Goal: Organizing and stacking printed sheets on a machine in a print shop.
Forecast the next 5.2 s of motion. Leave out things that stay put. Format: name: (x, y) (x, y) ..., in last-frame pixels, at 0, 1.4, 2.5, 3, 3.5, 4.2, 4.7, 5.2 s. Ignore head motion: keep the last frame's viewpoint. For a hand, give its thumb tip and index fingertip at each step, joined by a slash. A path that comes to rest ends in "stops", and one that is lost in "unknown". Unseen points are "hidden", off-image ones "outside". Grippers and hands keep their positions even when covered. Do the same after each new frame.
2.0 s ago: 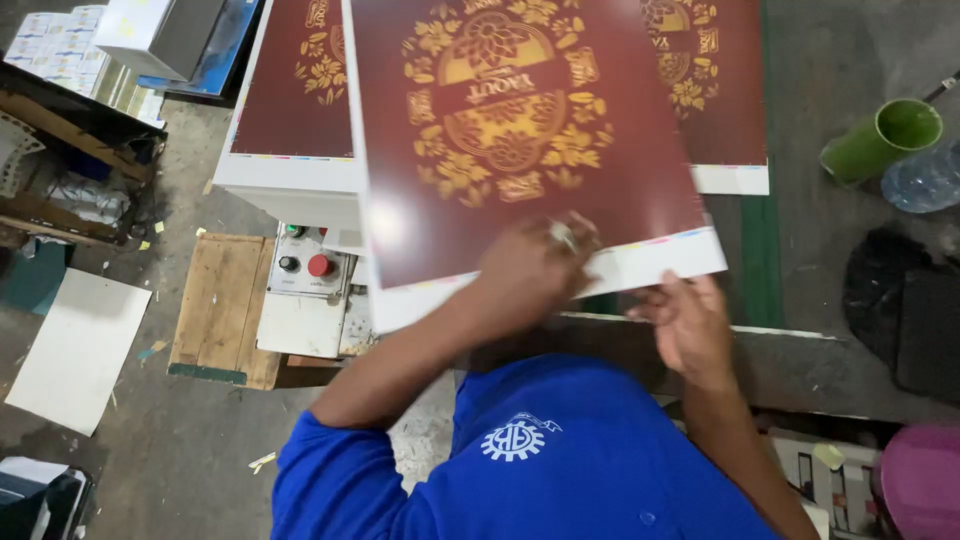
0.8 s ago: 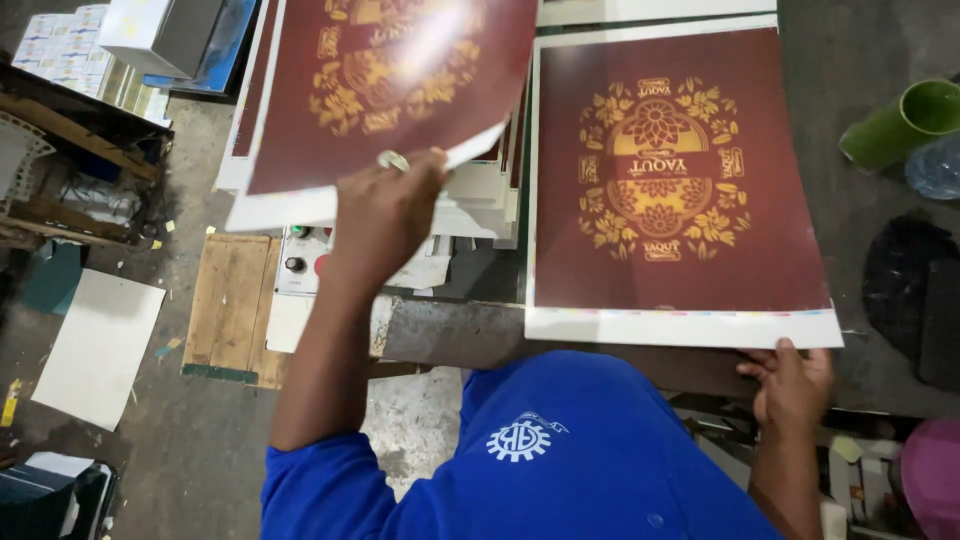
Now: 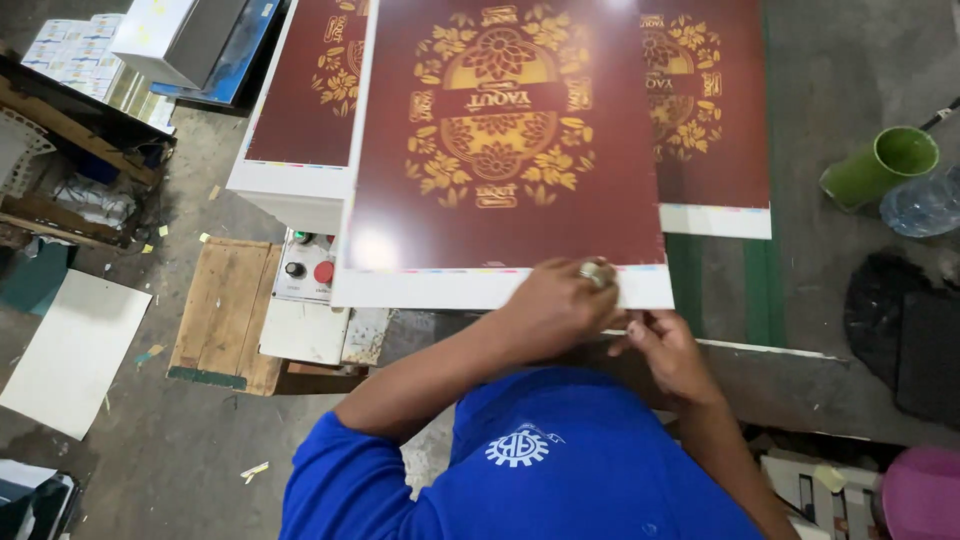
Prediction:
maroon and gold printed sheet: (501, 127) (669, 201) (721, 84) (721, 84) (721, 84) hidden hidden hidden
maroon and gold printed sheet: (307, 83) (409, 67) (530, 126) (650, 158) (661, 196) (651, 103) (646, 31) outside
maroon and gold printed sheet: hidden hidden (391, 71) (391, 71) (391, 71) (391, 71) (388, 39) (402, 8)
left hand: (616, 309)/(603, 289) (440, 164)/(439, 163) (630, 334)/(620, 298) (453, 216)/(432, 161) (455, 214)/(441, 170) (458, 218)/(445, 199) (436, 210)/(441, 195) (502, 203)/(501, 176)
right hand: (632, 318)/(619, 301) (782, 361)/(785, 348) (658, 303)/(647, 304) (774, 343)/(779, 328) (777, 357)/(784, 341) (760, 238)/(764, 227) (755, 151)/(756, 141) (628, 214)/(616, 197)

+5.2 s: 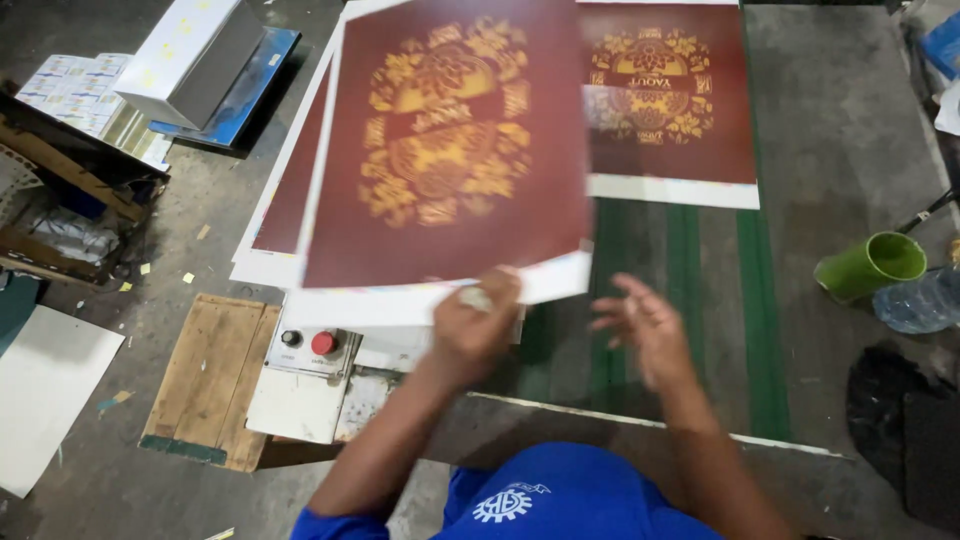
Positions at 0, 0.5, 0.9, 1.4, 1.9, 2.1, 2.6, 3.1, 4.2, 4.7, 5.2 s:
maroon and gold printed sheet: (447, 138) (627, 196) (675, 246) (656, 168) (702, 154) (702, 154) hidden hidden hidden hidden hidden
maroon and gold printed sheet: (285, 187) (285, 187) (285, 187) (422, 152) (504, 199) (550, 223) (679, 253) (663, 229) (697, 104) stops
maroon and gold printed sheet: hidden hidden hidden hidden (328, 170) (328, 170) (328, 170) (328, 170) (446, 113) (554, 199) (661, 228)
left hand: (517, 300)/(519, 277) (511, 314)/(502, 281) (469, 307)/(443, 263) (455, 280)/(451, 276) (595, 361)/(593, 334) (614, 393)/(609, 348) (492, 327)/(461, 262) (472, 284)/(452, 245) (496, 271)/(496, 255) (558, 318)/(549, 284) (491, 289)/(469, 244)
right hand: (630, 300)/(618, 280) (732, 364)/(732, 352) (767, 399)/(768, 386) (734, 277)/(722, 272) (629, 360)/(611, 341) (664, 354)/(652, 337) (779, 417)/(783, 402) (736, 358)/(739, 344) (660, 291)/(653, 273) (699, 340)/(696, 325) (771, 388)/(780, 370)

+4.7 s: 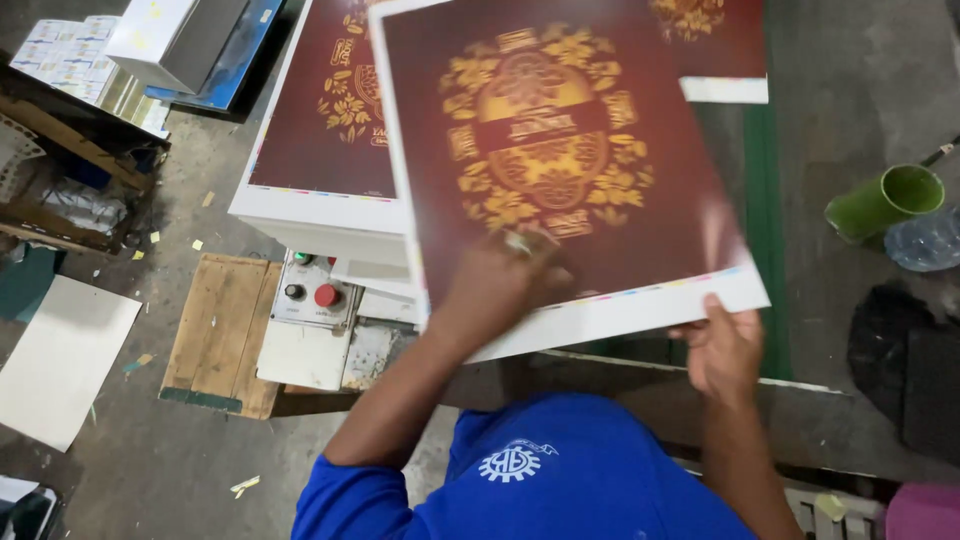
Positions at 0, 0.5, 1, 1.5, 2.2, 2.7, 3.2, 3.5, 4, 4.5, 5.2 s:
maroon and gold printed sheet: (552, 153) (668, 182) (662, 173) (657, 57) outside hidden hidden hidden hidden hidden hidden
maroon and gold printed sheet: (322, 102) (322, 102) (421, 59) outside (513, 51) (666, 130) (662, 134) (661, 70) (712, 18) hidden hidden
maroon and gold printed sheet: hidden hidden hidden hidden (326, 65) (326, 65) (415, 65) (415, 56) (525, 80) (679, 162) (687, 143)
maroon and gold printed sheet: hidden hidden hidden hidden hidden hidden hidden (492, 173) (492, 173) (492, 173) (453, 66)
left hand: (559, 278)/(549, 243) (491, 252)/(466, 206) (473, 232)/(470, 216) (465, 211)/(467, 203) (629, 270)/(624, 234) (471, 247)/(454, 188) (453, 216)/(452, 204) (431, 189)/(431, 183) (610, 265)/(605, 245) (487, 242)/(481, 198) (447, 195)/(449, 190)
right hand: (707, 297)/(705, 282) (782, 345)/(792, 326) (765, 314)/(767, 302) (747, 166)/(751, 160) (629, 256)/(602, 248) (782, 303)/(781, 293) (763, 272)/(766, 262) (761, 177)/(758, 172) (624, 298)/(608, 279) (779, 333)/(782, 321) (753, 272)/(751, 262)

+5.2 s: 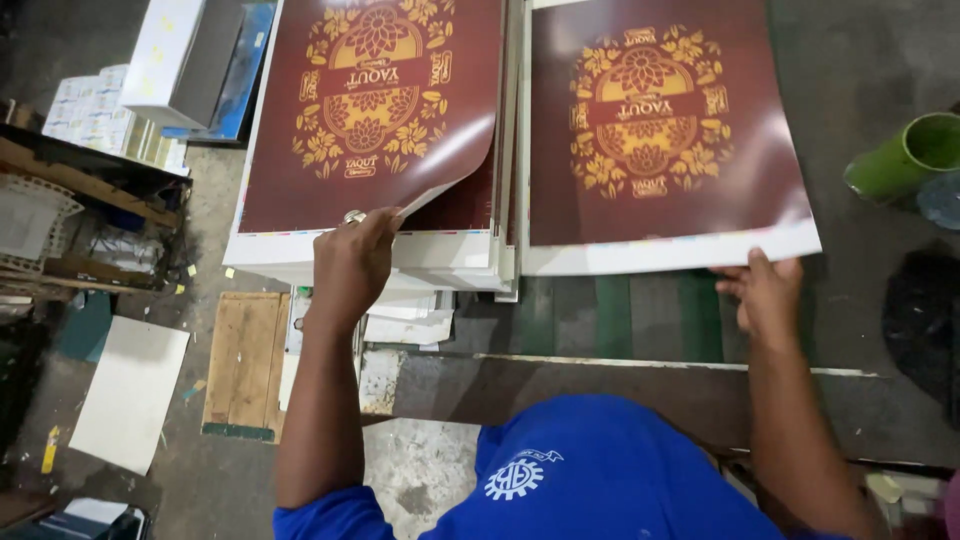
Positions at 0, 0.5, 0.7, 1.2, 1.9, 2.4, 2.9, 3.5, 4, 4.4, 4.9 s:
maroon and gold printed sheet: (657, 123) (684, 55) (684, 55) hidden hidden hidden hidden hidden hidden hidden hidden
maroon and gold printed sheet: (372, 98) (462, 117) (518, 136) (655, 178) (687, 153) (705, 95) (705, 95) (705, 95) hidden hidden hidden
maroon and gold printed sheet: (462, 207) (462, 207) (462, 207) (462, 207) (409, 96) (490, 139) (642, 149) (707, 209) (691, 147) (796, 158) (796, 158)
maroon and gold printed sheet: hidden hidden hidden hidden (487, 199) (487, 199) (487, 199) (403, 80) (392, 84) (468, 143) (602, 166)
left hand: (398, 221)/(400, 215) (518, 269)/(519, 251) (616, 308)/(618, 281) (460, 251)/(451, 202) (424, 216)/(428, 207) (561, 288)/(557, 267) (494, 238)/(490, 217) (436, 207)/(437, 191) (431, 193)/(431, 189) (568, 294)/(557, 276) (494, 222)/(490, 209)
right hand: (754, 248)/(753, 236) (673, 281)/(665, 263) (613, 317)/(592, 302) (798, 338)/(798, 324) (773, 285)/(777, 268) (665, 301)/(658, 273) (764, 312)/(766, 293) (812, 358)/(802, 345) (774, 259)/(764, 248) (685, 297)/(676, 275) (769, 320)/(774, 302)

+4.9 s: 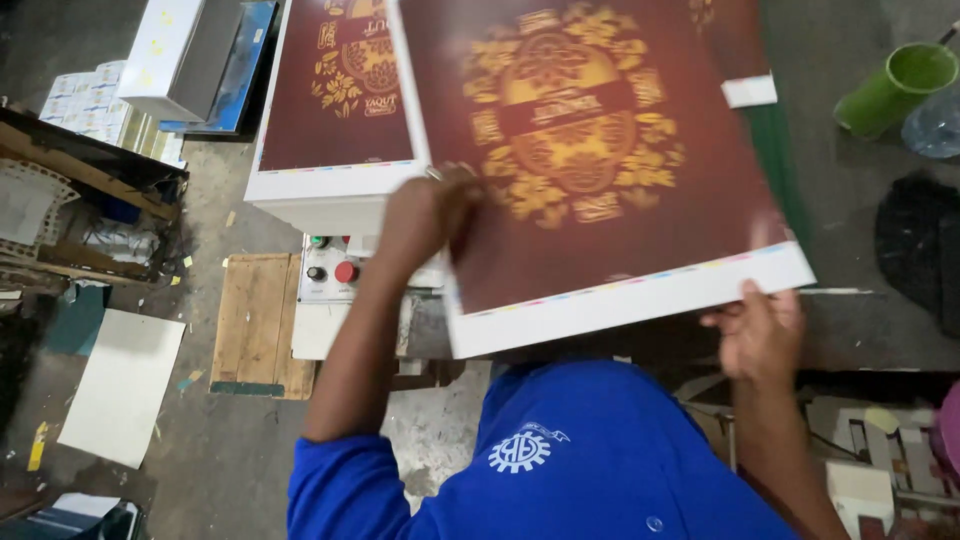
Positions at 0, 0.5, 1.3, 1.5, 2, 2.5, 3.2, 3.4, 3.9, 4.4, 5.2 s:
maroon and gold printed sheet: (578, 138) (688, 192) (631, 83) (631, 83) (631, 83) (631, 83) hidden hidden hidden hidden hidden
maroon and gold printed sheet: (338, 72) (388, 75) (387, 100) (412, 150) (483, 200) (517, 303) (553, 222) outside stops
maroon and gold printed sheet: hidden hidden (236, 132) (236, 132) (236, 132) (233, 137) (243, 227) (285, 288) (507, 273) (663, 169) (652, 160)
maroon and gold printed sheet: hidden hidden hidden hidden hidden hidden (202, 189) (202, 189) (202, 189) (202, 189) (359, 103)
left hand: (477, 197)/(473, 186) (429, 185)/(419, 159) (427, 196)/(428, 195) (536, 281)/(535, 257) (418, 196)/(417, 180) (380, 176)/(384, 163) (411, 257)/(407, 255) (456, 312)/(456, 301) (590, 352)/(582, 326) (431, 211)/(413, 168) (438, 216)/(440, 211)
right hand: (747, 282)/(751, 265) (831, 339)/(832, 327) (721, 279)/(725, 258) (631, 285)/(623, 257) (722, 320)/(733, 305) (797, 414)/(803, 403) (766, 265)/(770, 252) (735, 297)/(739, 276) (679, 315)/(668, 298) (784, 321)/(781, 311) (750, 294)/(755, 281)

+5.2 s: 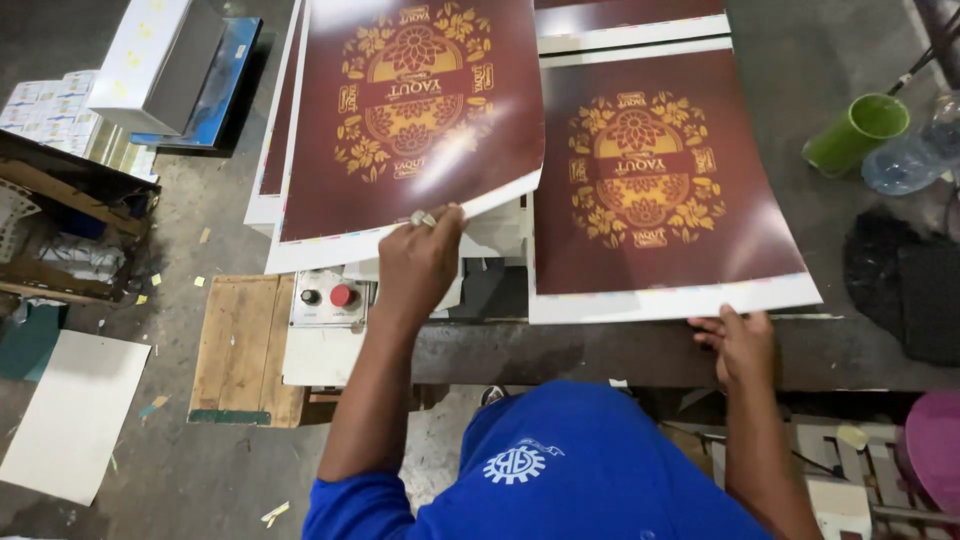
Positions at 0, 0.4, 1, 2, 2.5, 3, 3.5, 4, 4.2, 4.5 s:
maroon and gold printed sheet: (653, 177) (671, 128) (671, 128) (671, 128) hidden hidden hidden hidden hidden hidden
maroon and gold printed sheet: (413, 105) (461, 144) (617, 174) (649, 185) (611, 36) stops
maroon and gold printed sheet: (273, 150) (273, 150) (273, 150) (420, 98) (442, 148) (556, 178) (669, 225) (643, 216) (634, 187) (640, 154)
maroon and gold printed sheet: hidden hidden hidden (290, 123) (290, 123) (290, 123) (290, 123) (381, 120) (377, 139) (397, 171)
left hand: (456, 219)/(458, 215) (542, 297)/(538, 287) (476, 210)/(471, 192) (475, 212)/(470, 205) (555, 293)/(547, 281) (505, 228)/(495, 201) (451, 217)/(436, 183) (448, 201)/(444, 202) (466, 224)/(461, 224) (520, 290)/(515, 276)
right hand: (723, 306)/(727, 294) (681, 309)/(679, 288) (730, 319)/(729, 312) (749, 321)/(754, 308) (681, 311)/(677, 292) (713, 310)/(711, 292) (797, 368)/(799, 355) (761, 349)/(765, 335) (748, 307)/(749, 294) (698, 317)/(698, 300)

